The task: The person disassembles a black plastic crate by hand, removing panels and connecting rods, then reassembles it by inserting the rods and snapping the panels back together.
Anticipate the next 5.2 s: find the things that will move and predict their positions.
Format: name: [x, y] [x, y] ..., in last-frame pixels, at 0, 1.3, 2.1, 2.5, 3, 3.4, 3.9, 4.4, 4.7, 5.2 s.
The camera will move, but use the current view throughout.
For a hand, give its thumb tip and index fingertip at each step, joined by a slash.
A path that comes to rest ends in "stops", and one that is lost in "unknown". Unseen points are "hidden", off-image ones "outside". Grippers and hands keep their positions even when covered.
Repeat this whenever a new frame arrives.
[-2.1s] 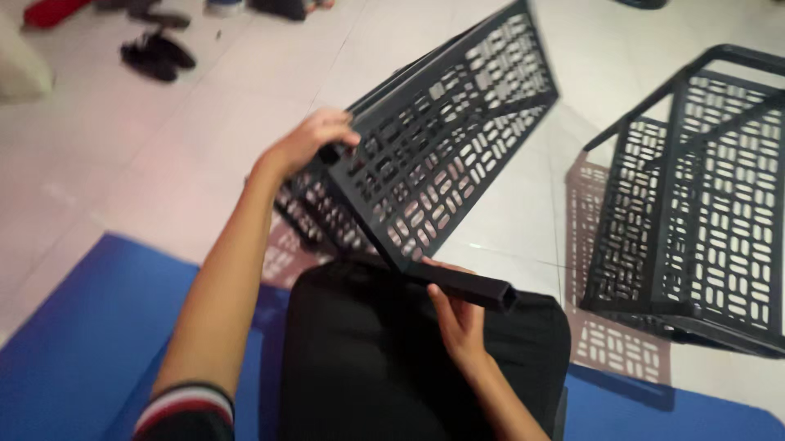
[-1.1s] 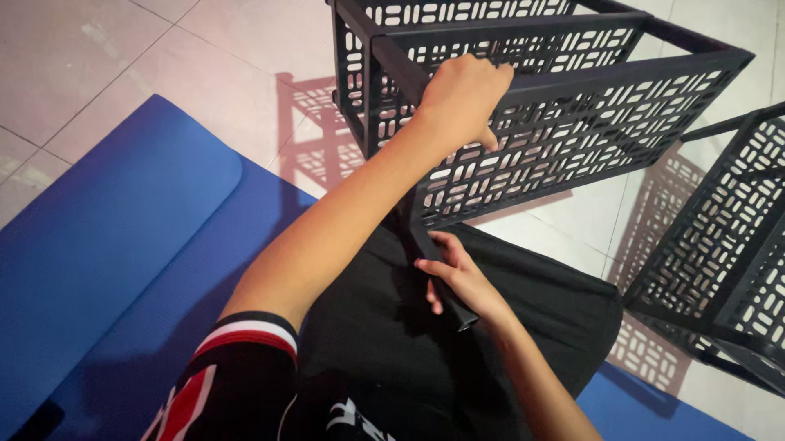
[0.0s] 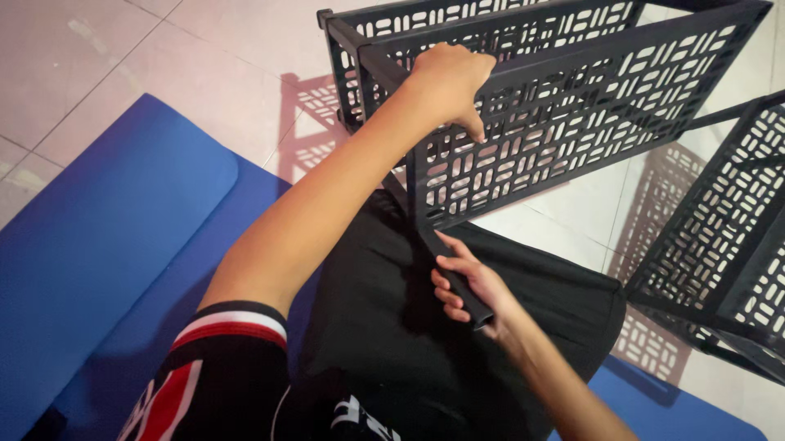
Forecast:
black plastic shelf rack: [521, 92] [531, 90] [530, 83] [543, 90] [446, 46] [429, 30] [453, 33] [492, 76] [540, 102] [565, 78]
black square connecting rod: [456, 279] [461, 284] [619, 388] outside stops
black perforated shelf panel: [577, 116] [582, 121] [563, 143] [589, 129] [540, 55] [541, 22] outside outside [601, 11] outside
left hand: [474, 143]/[471, 84] [476, 144]/[471, 85] [483, 148]/[470, 89] [481, 146]/[467, 81] [470, 116]/[437, 58] [486, 47]/[447, 26] [501, 114]/[472, 89] [562, 216]/[550, 178] [497, 100]/[492, 89] outside
right hand: [442, 258]/[431, 231] [442, 266]/[432, 241] [599, 394]/[620, 400] [663, 330]/[689, 324] [406, 199]/[472, 146] [444, 169]/[484, 109] [582, 136]/[569, 37] [643, 150]/[610, 83] outside [658, 139]/[661, 68]

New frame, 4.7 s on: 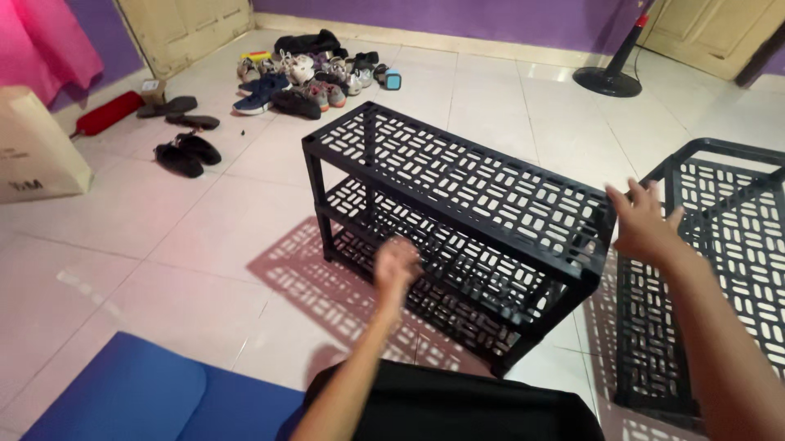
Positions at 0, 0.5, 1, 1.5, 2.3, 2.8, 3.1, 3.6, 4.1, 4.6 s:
black plastic shelf rack: [448, 239] [455, 223] [452, 252] [467, 262] [435, 252] [466, 316] [464, 307] [445, 273] [434, 285] [437, 288]
black perforated shelf panel: [460, 178] [465, 171] [453, 196] [466, 217] [468, 231] [581, 340] [593, 338] [562, 292] [545, 295] [542, 299]
left hand: [414, 250]/[409, 241] [365, 175]/[368, 175] [361, 245]/[380, 249] [264, 256]/[308, 258] [369, 300]/[368, 281] outside/[473, 421] outside/[470, 418] [519, 432]/[504, 382] [508, 397]/[507, 364] [489, 383]/[518, 353]
right hand: [610, 237]/[593, 191] [526, 251]/[503, 211] [568, 254]/[539, 219] [444, 284]/[452, 249] [460, 271]/[465, 228] [466, 355]/[492, 326] [516, 391]/[540, 360] [522, 427]/[537, 384] [536, 405]/[531, 357] [545, 405]/[528, 368]

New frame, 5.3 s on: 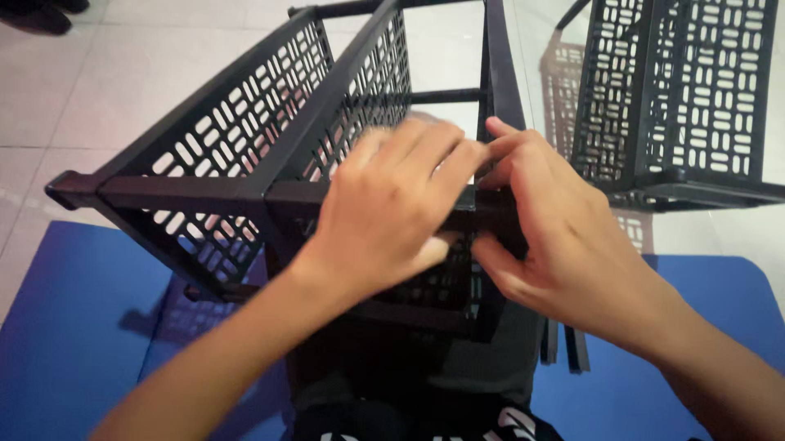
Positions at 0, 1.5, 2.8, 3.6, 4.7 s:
black plastic shelf rack: [337, 153] [351, 106] outside [352, 47] [360, 121]
black perforated shelf panel: [503, 123] [556, 97] [558, 41] [511, 76] [520, 98]
left hand: [448, 228]/[462, 165] [495, 277]/[468, 235] [508, 125]/[531, 72] [351, 150]/[344, 147] [360, 199]/[313, 170]
right hand: [481, 234]/[498, 180] [505, 269]/[514, 200] [506, 127]/[566, 70] [469, 120]/[536, 71] [447, 264]/[497, 215]

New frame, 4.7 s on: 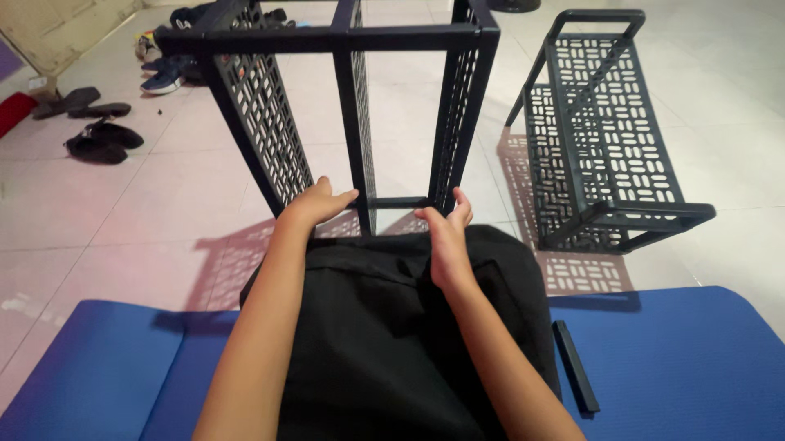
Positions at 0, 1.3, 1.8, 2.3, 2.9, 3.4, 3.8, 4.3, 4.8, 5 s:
black plastic shelf rack: [356, 123] [345, 100] [341, 76] [343, 89] [344, 102] [345, 127] [342, 115] [313, 114] stops
black perforated shelf panel: [461, 116] [436, 95] [416, 77] [410, 92] [409, 105] [412, 135] [410, 120] [396, 126] stops
left hand: [358, 194]/[323, 183] [349, 136]/[342, 146] [350, 77]/[339, 69] [350, 75]/[341, 70] [350, 91]/[337, 89] [366, 138]/[373, 133] [398, 185]/[398, 169] [374, 155]/[371, 145] [368, 154]/[363, 145] [366, 152]/[363, 145]
right hand: [420, 210]/[455, 185] [417, 130]/[435, 99] [411, 102]/[420, 92] [405, 87]/[414, 87] [408, 104]/[417, 103] [406, 143]/[423, 143] [420, 171]/[412, 152] [381, 160]/[374, 130] [384, 155]/[368, 131] [383, 154]/[366, 134]

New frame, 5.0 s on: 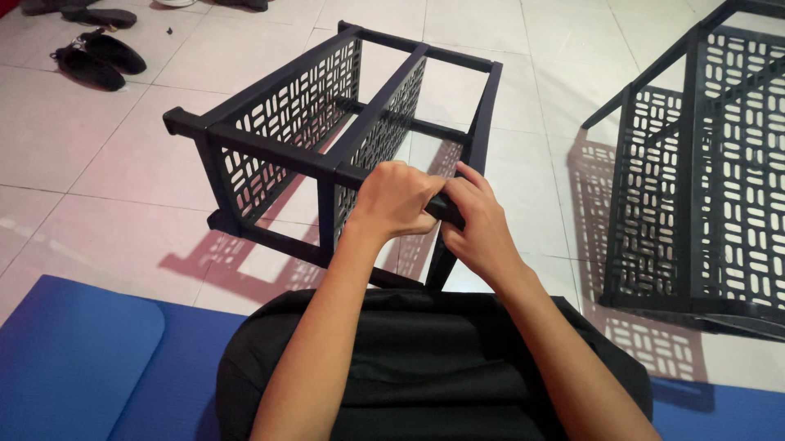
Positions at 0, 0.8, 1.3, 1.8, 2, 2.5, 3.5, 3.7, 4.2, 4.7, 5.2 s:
black plastic shelf rack: [365, 153] [374, 150] [375, 142] [372, 145] [374, 136] [372, 132] [374, 101] [375, 100] [378, 104] [359, 95] [354, 104]
black perforated shelf panel: [470, 165] [479, 165] [482, 157] [479, 160] [479, 158] [481, 157] [509, 129] [505, 127] [508, 139] [526, 138] [529, 141]
left hand: [427, 207]/[424, 197] [440, 222]/[437, 202] [422, 215]/[427, 207] [418, 213]/[436, 193] [425, 194]/[434, 181] [438, 164]/[434, 149] [446, 227]/[460, 204] [446, 228]/[458, 205] [448, 231]/[457, 211] [440, 232]/[455, 205] [442, 235]/[457, 208]
right hand: [454, 221]/[435, 190] [452, 221]/[457, 194] [456, 225]/[453, 212] [451, 229]/[448, 187] [436, 219]/[503, 154] [441, 231]/[461, 199] [452, 213]/[528, 133] [450, 213]/[525, 133] [471, 191]/[524, 133] [514, 194]/[540, 148] [506, 205]/[531, 161]

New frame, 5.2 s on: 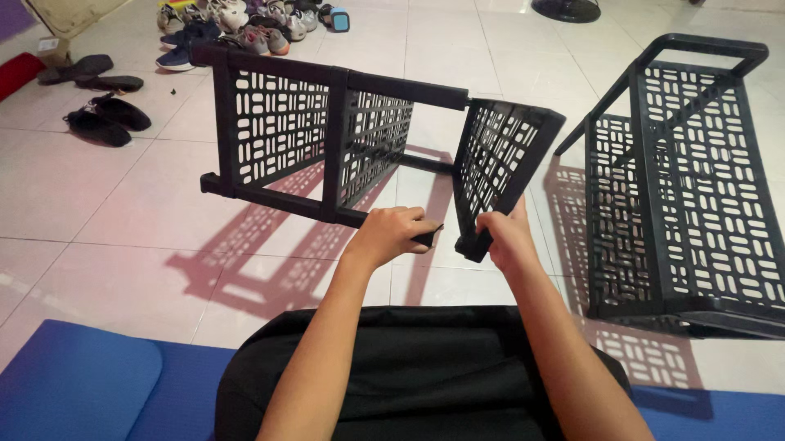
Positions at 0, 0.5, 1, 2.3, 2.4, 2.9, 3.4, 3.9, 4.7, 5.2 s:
black plastic shelf rack: [341, 141] [319, 144] [291, 170] [283, 176] [283, 176] [283, 176] [283, 176] [283, 176] [295, 186] [368, 165]
black perforated shelf panel: [499, 165] [540, 191] [529, 176] [413, 168] [417, 170] [494, 180] [514, 186] [515, 179] [515, 208] [515, 208]
left hand: [425, 252]/[436, 226] [425, 234]/[431, 208] [398, 194]/[390, 181] [428, 181]/[416, 185] [424, 182]/[412, 188] [476, 251]/[460, 260] [456, 287]/[447, 273] [463, 257]/[462, 251] [338, 156]/[338, 147] [366, 185]/[355, 171]
right hand: [482, 222]/[500, 181] [527, 216]/[536, 191] [521, 215]/[550, 174] [470, 239]/[444, 189] [467, 241]/[443, 191] [539, 232]/[501, 199] [543, 270]/[521, 243] [545, 266]/[523, 236] [375, 206]/[374, 174] [512, 149]/[497, 153]

